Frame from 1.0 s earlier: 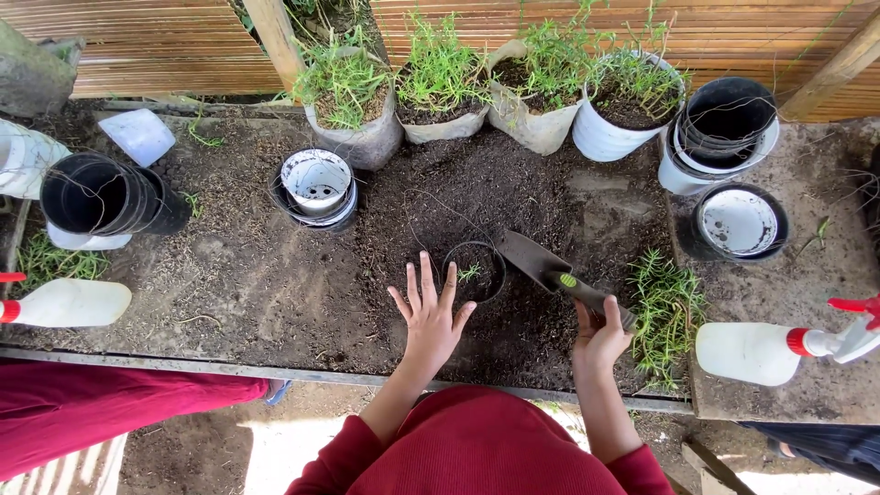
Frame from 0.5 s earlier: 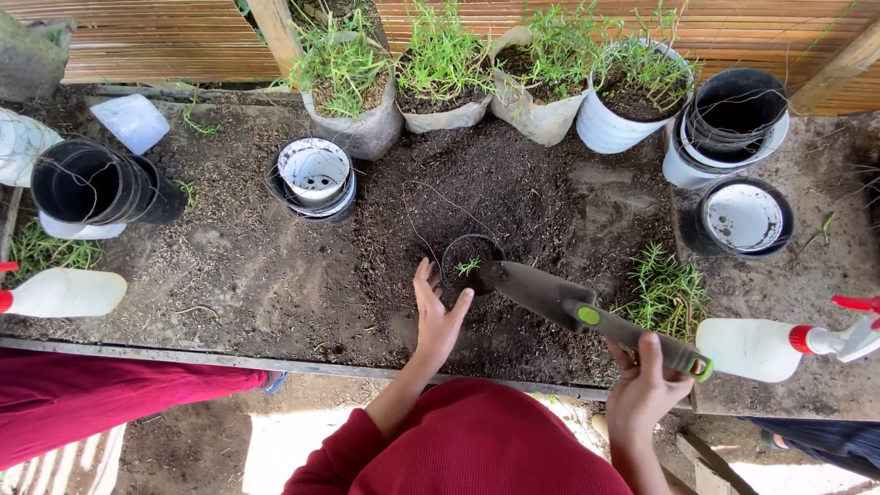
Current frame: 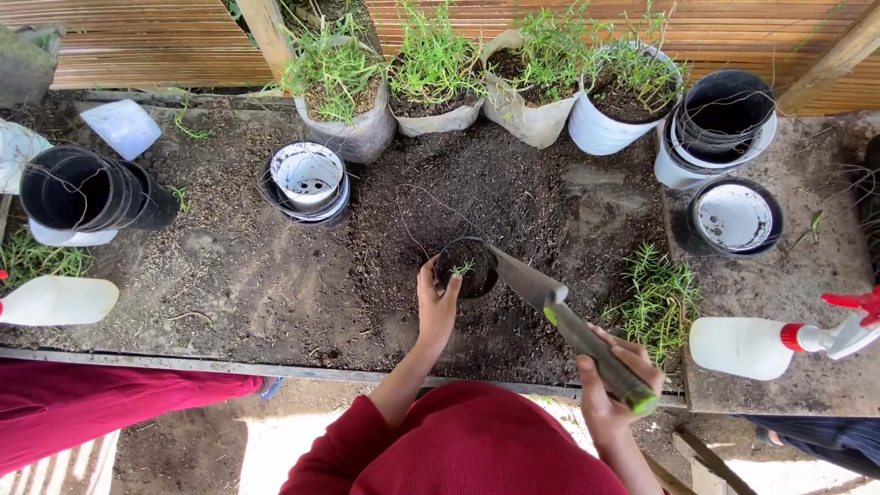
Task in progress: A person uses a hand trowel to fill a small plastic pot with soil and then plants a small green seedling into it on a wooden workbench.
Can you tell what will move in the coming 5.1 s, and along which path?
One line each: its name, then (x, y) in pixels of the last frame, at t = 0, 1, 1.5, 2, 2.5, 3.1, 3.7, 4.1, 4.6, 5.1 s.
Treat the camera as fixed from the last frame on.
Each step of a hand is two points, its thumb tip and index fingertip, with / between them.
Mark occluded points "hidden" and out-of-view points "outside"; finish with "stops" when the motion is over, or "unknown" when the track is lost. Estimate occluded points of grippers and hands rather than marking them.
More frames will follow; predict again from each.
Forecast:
hand trowel with green-accented handle: (555, 311) (538, 303) (546, 322) (618, 289) (559, 267) stops
white spray bottle with red trigger: (766, 345) (766, 345) (766, 345) (766, 345) (766, 345) (769, 339) (717, 398) (581, 399) (565, 398) (562, 396)
left hand: (456, 275)/(440, 256) (457, 244)/(454, 245) (451, 275)/(440, 252) (454, 249)/(451, 225) (446, 266)/(427, 241) (497, 312)/(496, 277) (408, 326)/(417, 316) (393, 331)/(390, 308) stops
right hand: (585, 362)/(619, 355) (565, 350)/(597, 341) (573, 374)/(605, 368) (671, 330)/(679, 338) (588, 332)/(594, 321) (826, 294)/outside (728, 362)/(731, 323) (549, 366)/(551, 339) (525, 348)/(526, 364) (526, 342)/(524, 361)

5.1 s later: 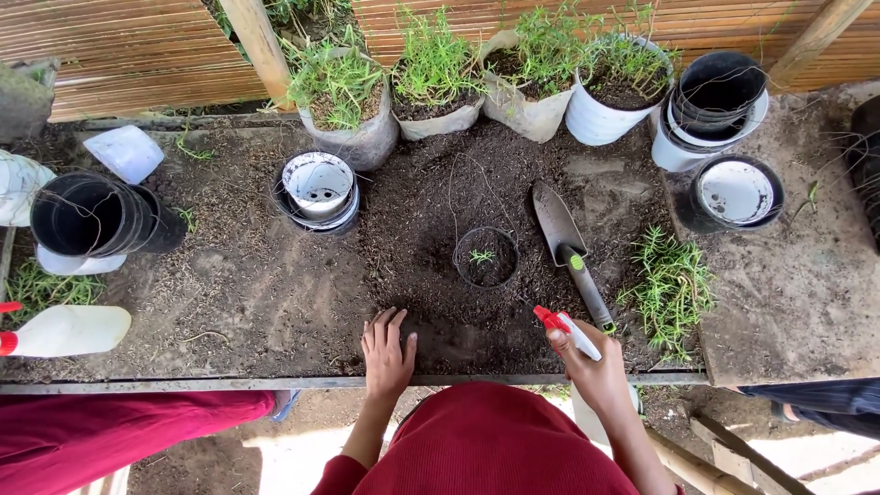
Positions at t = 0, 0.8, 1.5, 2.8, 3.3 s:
white spray bottle with red trigger: (593, 381) (587, 367) (599, 374) (622, 381) (792, 320)
left hand: (413, 334)/(404, 313) (413, 336)/(406, 313) (413, 336)/(407, 313) (406, 334)/(405, 316) (422, 298)/(417, 277)
right hand: (552, 331)/(551, 351) (559, 315)/(555, 326) (570, 315)/(570, 339) (612, 334)/(604, 347) outside

